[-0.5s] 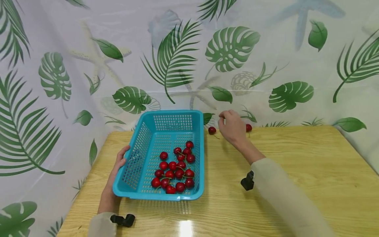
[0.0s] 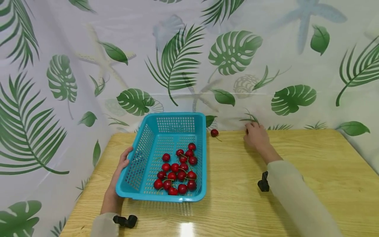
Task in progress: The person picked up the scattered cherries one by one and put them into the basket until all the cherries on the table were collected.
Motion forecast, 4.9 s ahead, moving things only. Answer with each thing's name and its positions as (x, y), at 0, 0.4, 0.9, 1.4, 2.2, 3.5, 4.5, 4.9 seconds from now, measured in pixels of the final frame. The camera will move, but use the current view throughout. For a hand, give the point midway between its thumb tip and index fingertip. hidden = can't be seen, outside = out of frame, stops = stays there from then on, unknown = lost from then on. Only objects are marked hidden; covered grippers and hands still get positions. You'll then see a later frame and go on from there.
red cherry: (248, 131) (249, 134) (251, 138) (247, 140) (238, 143) (183, 139) (186, 148) (186, 148)
right hand: (247, 128) (249, 132) (251, 134) (247, 135) (240, 133) (192, 132) (195, 145) (193, 145)

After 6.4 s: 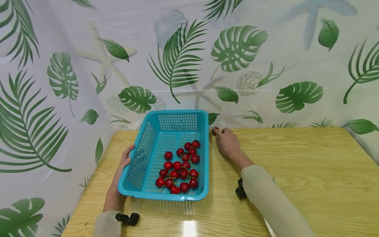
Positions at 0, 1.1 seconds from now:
red cherry: (215, 131) (216, 115)
right hand: (219, 132) (222, 123)

